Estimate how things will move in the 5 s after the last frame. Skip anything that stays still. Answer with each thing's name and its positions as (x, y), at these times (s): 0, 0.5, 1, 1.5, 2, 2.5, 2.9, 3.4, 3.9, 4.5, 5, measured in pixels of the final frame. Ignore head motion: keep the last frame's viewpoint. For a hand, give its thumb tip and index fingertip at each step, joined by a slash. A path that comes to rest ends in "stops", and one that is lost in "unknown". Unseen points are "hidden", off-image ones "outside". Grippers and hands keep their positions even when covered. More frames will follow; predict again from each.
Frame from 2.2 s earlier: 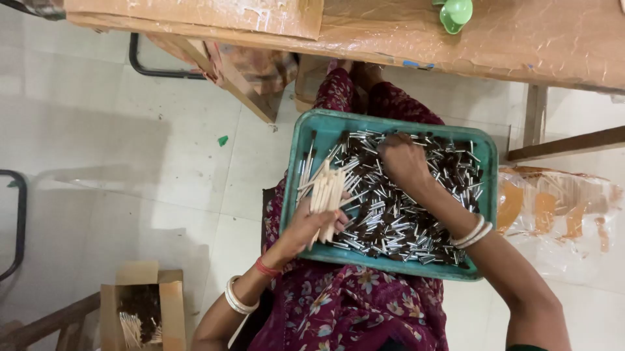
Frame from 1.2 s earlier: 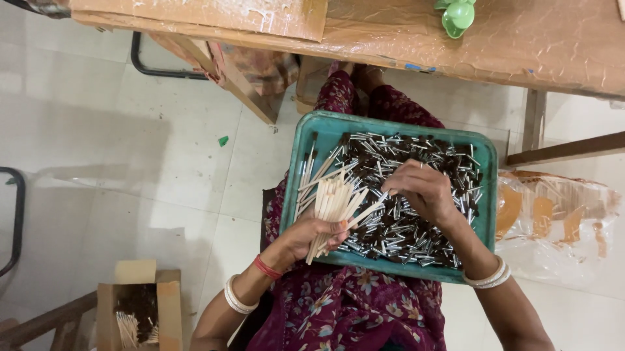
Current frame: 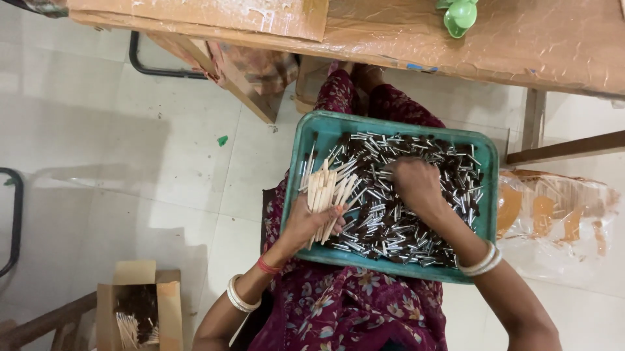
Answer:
bundle of wooden sticks: (324, 196) (327, 201) (339, 215) (332, 215) (326, 205) (330, 206) (342, 213) (321, 190) (324, 195) (338, 204) (342, 208)
left hand: (340, 206)/(342, 199) (346, 212)/(348, 215) (331, 226)/(343, 212) (345, 228)/(351, 217) (342, 214)/(342, 208) (346, 218)/(347, 218) (330, 213)/(331, 203) (337, 200)/(339, 201) (341, 208)/(341, 200) (345, 212)/(343, 199) (334, 204)/(328, 196)
right hand: (399, 173)/(389, 169) (398, 181)/(382, 179) (389, 197)/(370, 198) (393, 164)/(389, 156) (398, 181)/(389, 176) (387, 185)/(380, 185) (370, 183)/(367, 185) (389, 161)/(379, 160) (388, 178)/(375, 174) (381, 188)/(374, 190) (387, 172)/(383, 166)

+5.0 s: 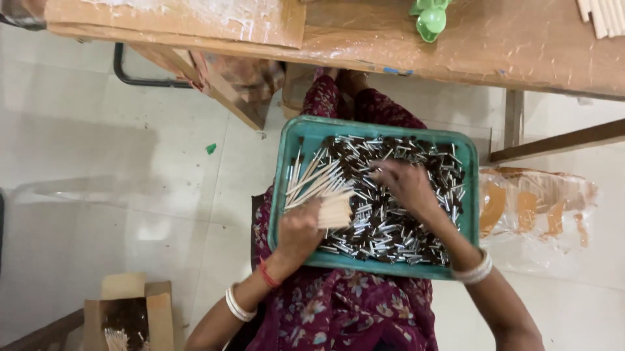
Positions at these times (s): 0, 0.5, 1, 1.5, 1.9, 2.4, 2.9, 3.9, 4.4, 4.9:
bundle of wooden sticks: (333, 212) (319, 202) (325, 209) (317, 199) (326, 209) (330, 211) (321, 202) (324, 207) (329, 211) (329, 211)
brush tip with metal ferrule: hidden (379, 172) (379, 185) hidden hidden hidden hidden hidden hidden hidden
brush tip with metal ferrule: hidden hidden hidden hidden (381, 171) (373, 188) hidden hidden hidden hidden
brush tip with metal ferrule: hidden hidden hidden hidden hidden hidden hidden (389, 184) (384, 187) (380, 194)
left hand: (325, 207)/(319, 200) (336, 208)/(338, 207) (341, 215)/(342, 213) (328, 207)/(325, 194) (341, 217)/(348, 210) (347, 221)/(352, 225) (319, 207)/(318, 193) (341, 215)/(346, 221) (347, 220)/(355, 230) (342, 222)/(347, 227)
right hand: (376, 174)/(372, 168) (380, 173)/(377, 166) (379, 187)/(371, 192) (384, 163)/(374, 154) (383, 172)/(384, 165) (372, 193)/(365, 194) (362, 181)/(361, 176) (389, 185)/(390, 178) (395, 176)/(389, 175) (389, 184)/(389, 179)

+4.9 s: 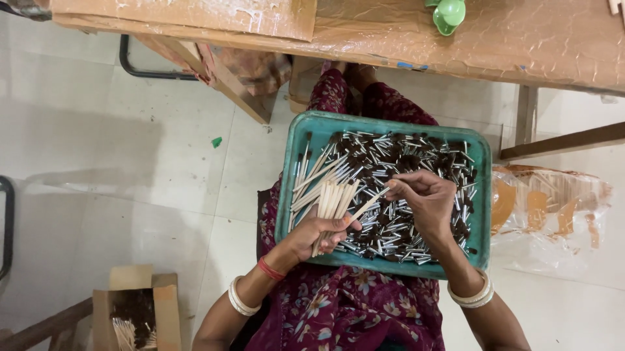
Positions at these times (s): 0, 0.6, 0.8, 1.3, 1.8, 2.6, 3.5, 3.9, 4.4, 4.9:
bundle of wooden sticks: (333, 207) (321, 189) (319, 191) (338, 206) (334, 206) (333, 214) (335, 206) (335, 194) (333, 200) (337, 207)
brush tip with metal ferrule: hidden hidden hidden (399, 171) (391, 183) hidden hidden hidden hidden hidden
left hand: (347, 217)/(351, 222) (315, 204)/(318, 179) (331, 200)/(340, 196) (348, 216)/(357, 214) (348, 216)/(356, 216) (336, 228)/(347, 221) (347, 221)/(351, 215) (320, 211)/(321, 188) (344, 208)/(349, 222) (354, 218)/(358, 233)
right hand: (395, 181)/(395, 176) (381, 174)/(380, 164) (382, 175)/(381, 170) (402, 177)/(400, 168) (403, 176)/(397, 170) (390, 165)/(381, 162) (390, 179)/(390, 174) (384, 174)/(381, 169) (397, 185)/(401, 180) (399, 184)/(396, 175)

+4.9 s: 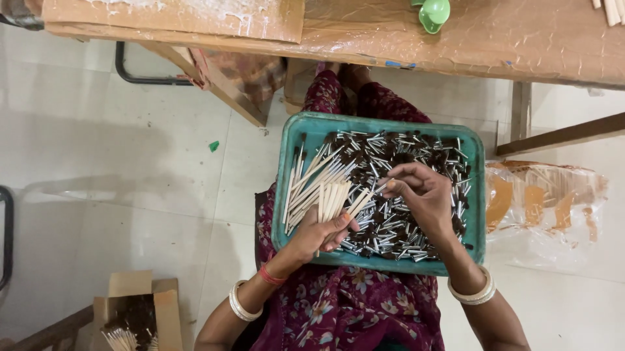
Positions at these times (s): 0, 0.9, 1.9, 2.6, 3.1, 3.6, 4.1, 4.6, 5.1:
bundle of wooden sticks: (332, 205) (319, 191) (341, 208) (339, 217) (338, 202) (343, 206) (345, 206) (316, 189) (332, 203)
left hand: (349, 214)/(354, 229) (319, 202)/(320, 182) (331, 217)/(336, 199) (347, 229)/(357, 224) (345, 210)/(353, 216) (348, 217)/(353, 222) (343, 215)/(350, 213) (316, 197)/(321, 185) (341, 211)/(347, 226)
right hand: (393, 180)/(390, 170) (371, 170)/(377, 161) (376, 176)/(377, 175) (400, 186)/(397, 180) (407, 192)/(394, 185) (390, 182)/(389, 173) (383, 183)/(381, 179) (404, 192)/(395, 188) (401, 186)/(401, 185)

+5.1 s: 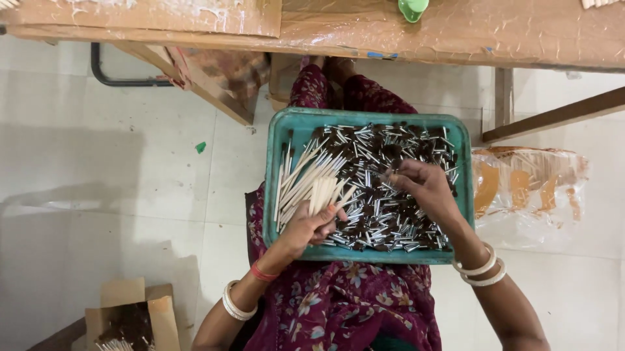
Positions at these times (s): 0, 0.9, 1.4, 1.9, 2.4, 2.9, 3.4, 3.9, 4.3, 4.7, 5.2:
bundle of wooden sticks: (324, 197) (330, 203) (321, 194) (323, 202) (326, 197) (324, 207) (335, 207) (335, 198) (336, 200) (323, 185) (336, 199)
left hand: (333, 205)/(340, 220) (340, 212)/(341, 230) (312, 205)/(314, 192) (334, 209)/(337, 233) (308, 206)/(311, 191) (332, 216)/(339, 204) (339, 216)/(344, 221) (334, 209)/(339, 212) (336, 211)/(344, 214) (307, 204)/(311, 190) (336, 209)/(342, 221)
right hand: (393, 178)/(392, 178) (380, 181)/(378, 177) (367, 178)/(359, 166) (363, 176)/(361, 170) (351, 179)/(350, 178) (395, 177)/(391, 173) (385, 182)/(385, 177) (384, 175)/(382, 171) (382, 176)/(380, 175) (376, 191)/(370, 172) (392, 200)/(387, 197)

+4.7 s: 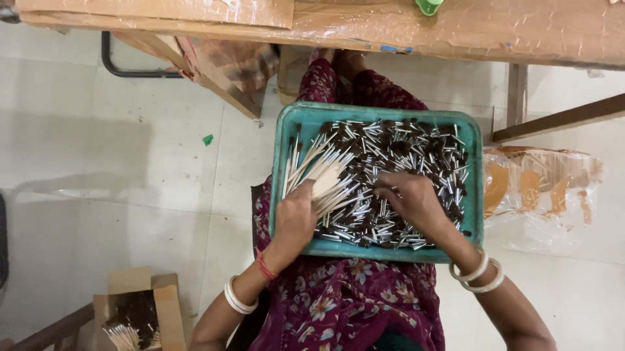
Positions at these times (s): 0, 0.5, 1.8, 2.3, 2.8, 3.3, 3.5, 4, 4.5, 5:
bundle of wooden sticks: (325, 181) (338, 196) (323, 194) (335, 198) (338, 202) (323, 193) (310, 179) (334, 193) (340, 197) (310, 175)
brush tip with metal ferrule: hidden hidden hidden hidden hidden hidden hidden (379, 166) (368, 183) hidden
left hand: (309, 200)/(313, 186) (338, 206)/(344, 218) (304, 201)/(308, 193) (337, 208)/(338, 222) (337, 212)/(330, 227) (297, 194)/(301, 197) (306, 190)/(304, 186) (332, 205)/(340, 217) (336, 208)/(340, 222) (306, 182)/(303, 174)
right hand: (379, 188)/(373, 169) (395, 197)/(390, 194) (395, 169)/(370, 165) (381, 171)/(368, 169) (378, 174)/(367, 177) (360, 189)/(357, 178) (376, 164)/(380, 159) (389, 162)/(386, 158) (380, 173)/(368, 173) (364, 176)/(368, 167)

